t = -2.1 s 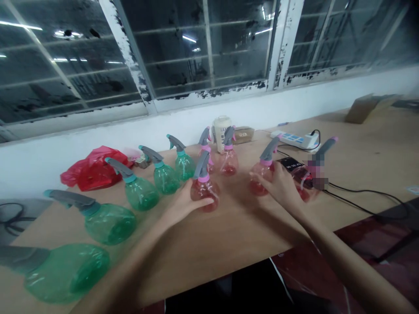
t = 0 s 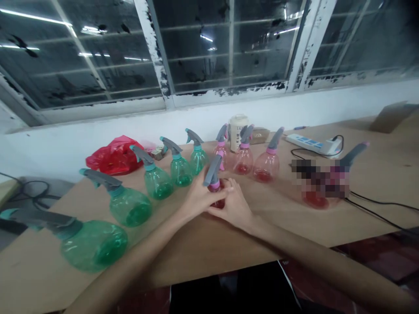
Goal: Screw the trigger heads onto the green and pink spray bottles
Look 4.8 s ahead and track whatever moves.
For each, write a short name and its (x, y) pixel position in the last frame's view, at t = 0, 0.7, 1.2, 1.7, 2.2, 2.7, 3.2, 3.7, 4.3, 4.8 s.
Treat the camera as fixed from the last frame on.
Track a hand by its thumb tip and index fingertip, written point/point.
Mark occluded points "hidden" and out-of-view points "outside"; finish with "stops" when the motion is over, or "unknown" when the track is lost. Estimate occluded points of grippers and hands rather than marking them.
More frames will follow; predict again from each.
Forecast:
pink spray bottle with grey trigger: (215, 189) (217, 188) (224, 185) (224, 185) (226, 183) (221, 184) (223, 186) (223, 185) (222, 183) (223, 181)
left hand: (230, 189)/(222, 168) (225, 171)/(227, 168) (239, 172)/(235, 178) (238, 173)/(240, 168) (238, 173)/(239, 172) (228, 171)/(228, 172) (236, 175)/(235, 169) (236, 176)/(236, 168) (237, 176)/(233, 177) (239, 175)/(238, 170)
right hand: (204, 206)/(214, 186) (230, 183)/(226, 187) (234, 182)/(228, 183) (236, 180)/(230, 180) (233, 188)/(228, 184) (231, 190)/(228, 178) (234, 190)/(228, 179) (233, 190)/(227, 182) stops

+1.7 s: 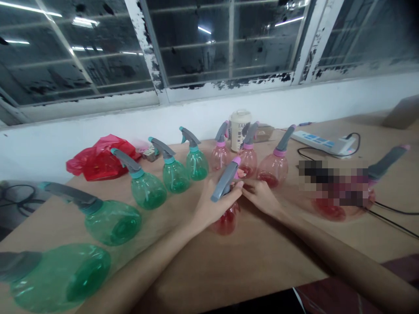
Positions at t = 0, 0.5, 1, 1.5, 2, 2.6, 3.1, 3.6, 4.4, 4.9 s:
left hand: (242, 183)/(243, 176) (241, 183)/(243, 181) (229, 180)/(229, 181) (239, 186)/(238, 178) (240, 187)/(239, 177) (241, 187)/(236, 189) (243, 187)/(241, 180) (242, 186)/(242, 181) (244, 188)/(237, 195) (244, 190)/(244, 182)
right hand: (238, 187)/(231, 186) (234, 195)/(228, 190) (232, 197)/(229, 183) (236, 197)/(229, 184) (234, 198)/(227, 188) (235, 198)/(230, 189) (234, 199)/(227, 190) (233, 202)/(227, 191) stops

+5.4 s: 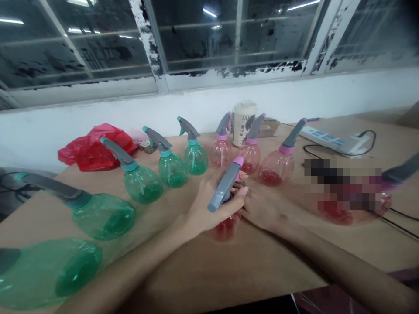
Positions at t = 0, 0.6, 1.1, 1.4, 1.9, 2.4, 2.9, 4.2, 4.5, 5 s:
pink spray bottle with grey trigger: (225, 211) (224, 212) (252, 224) (311, 229) outside (391, 220) (323, 178) (313, 179) stops
pink spray bottle with grey trigger: (360, 195) (360, 195) (360, 195) (360, 195) (371, 184) (295, 207) (222, 219) (207, 223) (204, 224) (207, 219)
left hand: (246, 190)/(245, 182) (246, 189)/(242, 189) (279, 205)/(271, 186) (349, 273)/(319, 197) (407, 219)/(354, 164) (317, 236)/(293, 203) (235, 239)/(217, 207) unknown
right hand: (230, 203)/(223, 189) (235, 201)/(226, 191) (241, 265)/(236, 211) (300, 269)/(287, 215) (415, 270)/outside (377, 235)/(379, 209) (313, 192)/(320, 177) (201, 281)/(205, 210) (197, 267)/(193, 209) (230, 211)/(218, 195)

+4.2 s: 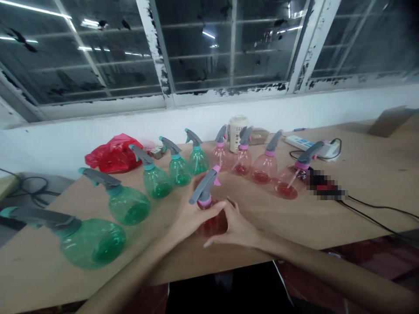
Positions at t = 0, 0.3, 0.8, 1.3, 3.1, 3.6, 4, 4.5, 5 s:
pink spray bottle with grey trigger: (209, 209) (208, 206) (210, 201) (219, 198) stops
right hand: (206, 249)/(208, 200) (202, 240)/(199, 199) (227, 200)/(218, 190) (229, 186)/(223, 183) (229, 193)/(223, 188) (229, 191)/(221, 185) (229, 190)/(221, 186) (232, 186)/(225, 187) (232, 186)/(226, 185)

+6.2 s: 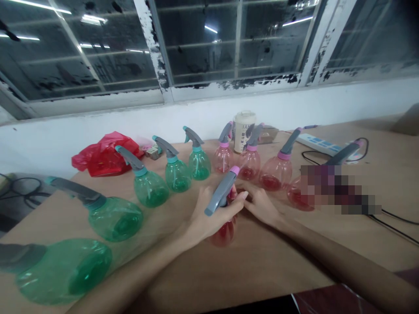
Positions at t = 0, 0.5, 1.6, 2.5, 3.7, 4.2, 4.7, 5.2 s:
pink spray bottle with grey trigger: (223, 217) (223, 214) (226, 215) (288, 232) (403, 232) (385, 222) (371, 223) (371, 223)
left hand: (243, 194)/(236, 201) (240, 193)/(231, 206) (243, 193)/(238, 192) (278, 241)/(251, 186) (234, 226)/(224, 202) (216, 216)/(209, 197) (213, 216)/(209, 197) (210, 218)/(209, 198)
right hand: (238, 195)/(231, 193) (238, 195)/(231, 190) (237, 199)/(229, 194) (261, 244)/(264, 211) (361, 226)/(363, 206) (365, 235)/(398, 202) unknown

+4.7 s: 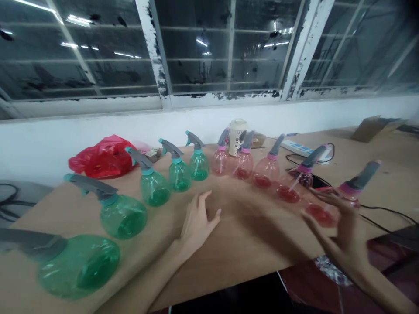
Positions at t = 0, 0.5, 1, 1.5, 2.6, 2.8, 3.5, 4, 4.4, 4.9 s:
green spray bottle with grey trigger: (68, 259) (68, 259) (68, 259) (68, 259) (136, 284) (205, 242) (241, 216) (239, 208) (234, 215) (235, 213)
left hand: (215, 210)/(211, 194) (213, 212)/(211, 194) (209, 208)/(208, 193) (149, 262)/(140, 257) (162, 296)/(130, 271) (226, 267)/(202, 234) (250, 243)/(228, 210) (222, 246)/(207, 217) (241, 248)/(216, 213) (247, 240)/(220, 212)

